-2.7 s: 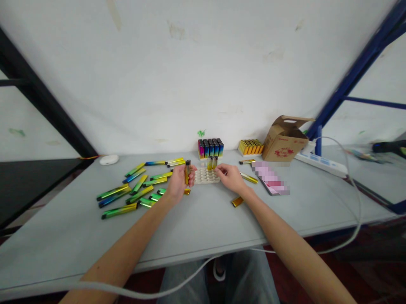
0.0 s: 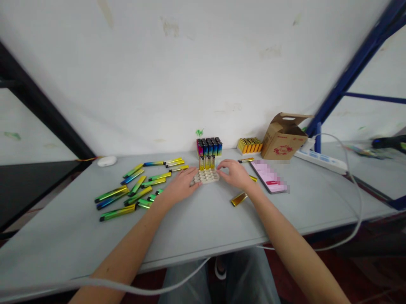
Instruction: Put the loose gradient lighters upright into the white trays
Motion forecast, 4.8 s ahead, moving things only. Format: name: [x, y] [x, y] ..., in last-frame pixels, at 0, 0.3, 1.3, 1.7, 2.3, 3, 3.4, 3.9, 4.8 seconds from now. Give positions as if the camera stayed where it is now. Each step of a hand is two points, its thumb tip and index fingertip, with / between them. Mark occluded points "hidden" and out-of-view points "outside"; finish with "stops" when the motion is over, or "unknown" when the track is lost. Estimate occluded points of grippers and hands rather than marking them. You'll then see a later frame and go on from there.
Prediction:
gold gradient lighter: [253, 178] [239, 171] [230, 168] [219, 165] [214, 171] [213, 169] [204, 169] [185, 166] [182, 172]
gold gradient lighter: [246, 160] [246, 160] [246, 160] [246, 160] [246, 160] [246, 160] [246, 160] [245, 160] [227, 168]
left hand: [201, 183]/[202, 172] [200, 183]/[201, 172] [199, 182]/[202, 174] [200, 183]/[202, 173] [200, 182]/[205, 174] [208, 179]/[208, 174] [212, 179]/[210, 179] [194, 163]/[195, 171] [186, 160]/[186, 179]
right hand: [219, 171]/[217, 170] [240, 174]/[238, 166] [226, 159]/[227, 157] [218, 162]/[213, 157] [212, 170]/[209, 166] [214, 166]/[215, 160] [212, 165]/[212, 163] [233, 168]/[236, 164] [223, 168]/[221, 170]

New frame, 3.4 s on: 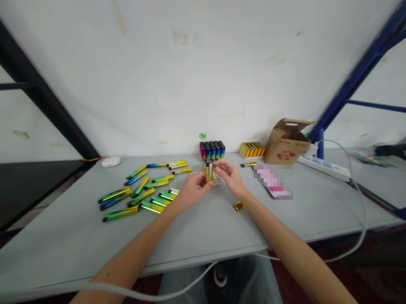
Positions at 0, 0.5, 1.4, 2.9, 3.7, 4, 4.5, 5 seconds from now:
gold gradient lighter: [209, 172] [192, 169] [189, 175] [189, 175] [191, 176] [192, 173] [191, 168] [189, 168]
gold gradient lighter: [249, 165] [248, 164] [230, 172] [229, 172] [229, 172] [229, 172] [229, 172] [227, 175]
left hand: [214, 182]/[212, 183] [198, 166]/[198, 174] [189, 162]/[188, 182] [187, 164]/[189, 180] [188, 165]/[196, 174] [193, 167]/[195, 170] [194, 165]/[194, 164] [194, 164]/[193, 164]
right hand: [215, 168]/[215, 166] [235, 171]/[238, 167] [225, 172]/[223, 173] [225, 172]/[223, 174] [225, 173]/[223, 174] [224, 173]/[222, 174] [224, 173]/[222, 175] [220, 173]/[218, 172]

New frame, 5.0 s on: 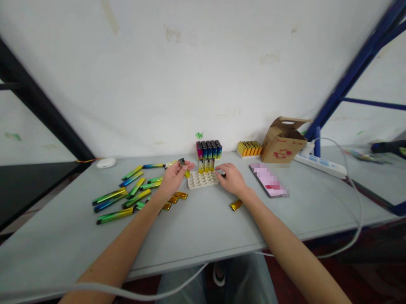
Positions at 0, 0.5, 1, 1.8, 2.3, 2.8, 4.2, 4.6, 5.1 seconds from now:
white lighter tray: [204, 180] [199, 181] [198, 184] [197, 185] [202, 183] [204, 180] stops
gold gradient lighter: [185, 168] [187, 167] [192, 168] [192, 171] [193, 167] stops
left hand: [191, 164]/[190, 164] [190, 165]/[190, 163] [195, 168]/[196, 166] [194, 173]/[194, 177] [198, 189]/[196, 175] [199, 187]/[199, 170] [201, 184]/[201, 167] stops
right hand: [217, 173]/[215, 171] [204, 190]/[198, 186] [204, 192]/[198, 193] [204, 193]/[199, 189] [231, 172]/[222, 166] [228, 172]/[225, 172] [230, 155]/[220, 161] [227, 158]/[228, 172] [227, 159]/[228, 171]

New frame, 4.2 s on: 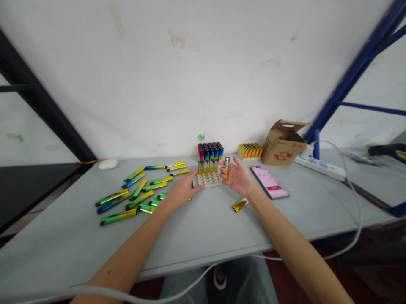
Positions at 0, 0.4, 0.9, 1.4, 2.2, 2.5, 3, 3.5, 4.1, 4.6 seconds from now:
gold gradient lighter: [227, 169] [229, 170] [229, 170] [227, 171] [223, 172] [220, 169] [213, 176] [207, 177] [184, 168] [185, 168]
left hand: [202, 186]/[203, 169] [203, 186]/[202, 170] [202, 186]/[202, 170] [202, 185]/[201, 171] [201, 185]/[197, 169] [199, 180]/[198, 168] [203, 175]/[208, 174] [206, 174]/[206, 175] [186, 161]/[182, 165] [186, 162]/[186, 161]
right hand: [232, 157]/[222, 163] [228, 159]/[230, 174] [229, 161]/[230, 172] [224, 164]/[226, 174] [224, 163]/[218, 169] [216, 170]/[212, 168] [210, 173]/[202, 180] [205, 187]/[202, 193] [216, 177]/[215, 169] [214, 184]/[210, 178]

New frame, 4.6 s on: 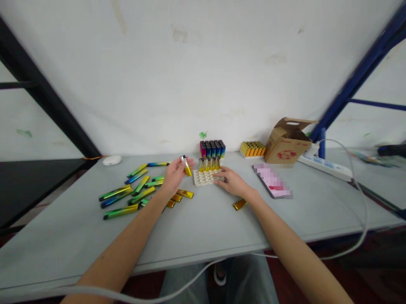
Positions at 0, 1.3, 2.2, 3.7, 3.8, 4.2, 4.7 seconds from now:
white lighter tray: [206, 178] [203, 182] [212, 172] stops
gold gradient lighter: [186, 165] [193, 170] [202, 161] stops
gold gradient lighter: [240, 203] [240, 203] [240, 203] [222, 166] [216, 162] [218, 159] [219, 169]
left hand: [188, 160]/[188, 159] [194, 171]/[192, 175] [205, 184]/[207, 175] [208, 189]/[208, 177] stops
right hand: [215, 181]/[212, 176] [214, 185]/[210, 179] [220, 176]/[218, 171] [216, 175]/[221, 170] [212, 167]/[216, 162] [221, 160]/[222, 160] [215, 173]/[214, 171]

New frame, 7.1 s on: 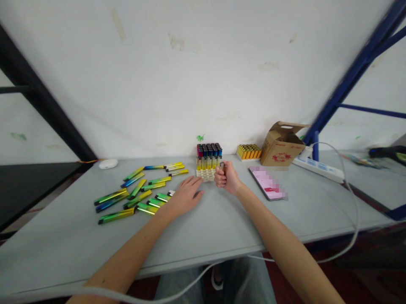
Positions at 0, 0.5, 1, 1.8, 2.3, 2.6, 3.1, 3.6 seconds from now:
right hand: [221, 162]/[224, 172] [218, 163]/[221, 174] [219, 159]/[217, 173] [218, 164]/[214, 164] [221, 161]/[219, 165] [221, 164]/[219, 160] [223, 165]/[226, 159] [224, 165]/[222, 157]

